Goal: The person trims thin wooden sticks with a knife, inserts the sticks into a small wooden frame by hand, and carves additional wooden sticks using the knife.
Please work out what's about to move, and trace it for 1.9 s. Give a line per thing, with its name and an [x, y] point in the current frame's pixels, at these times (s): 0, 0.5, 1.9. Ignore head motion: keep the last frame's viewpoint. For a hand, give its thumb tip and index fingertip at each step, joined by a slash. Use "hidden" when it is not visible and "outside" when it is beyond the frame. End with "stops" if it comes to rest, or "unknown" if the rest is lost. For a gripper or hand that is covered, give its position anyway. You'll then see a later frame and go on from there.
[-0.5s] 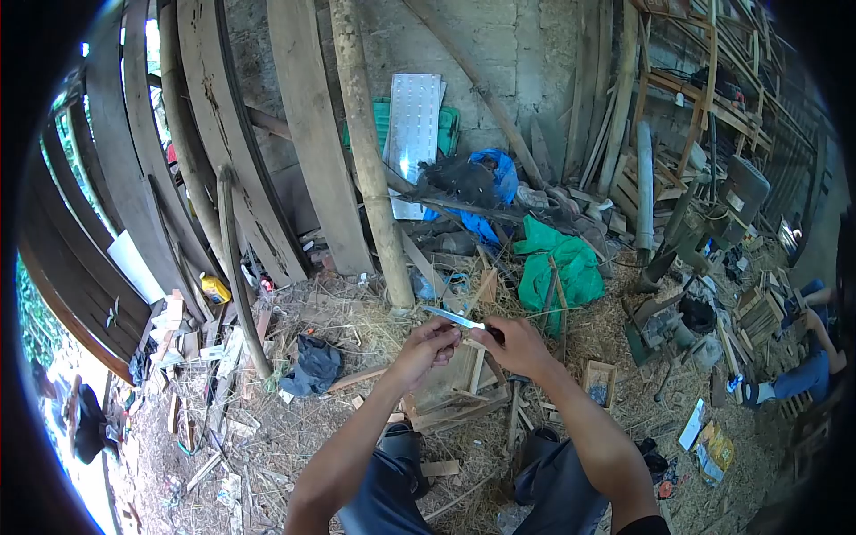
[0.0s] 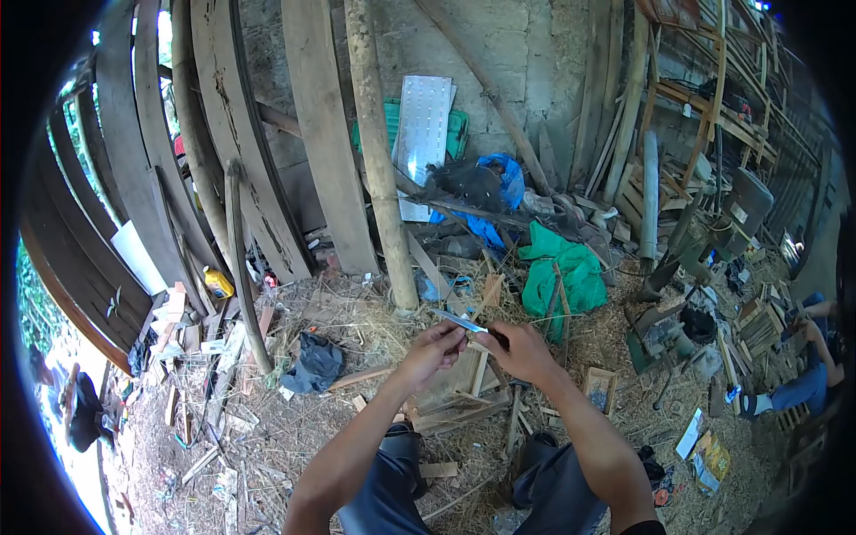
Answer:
knife with dark handle: [469, 325] [478, 330] [561, 273]
thin wooden stick: [464, 336] [467, 340] [499, 322]
left hand: [461, 331]/[467, 333] [465, 333]/[469, 335] [474, 356]/[479, 345]
right hand: [482, 336]/[490, 337] [485, 341]/[496, 336] [528, 299]/[520, 299]

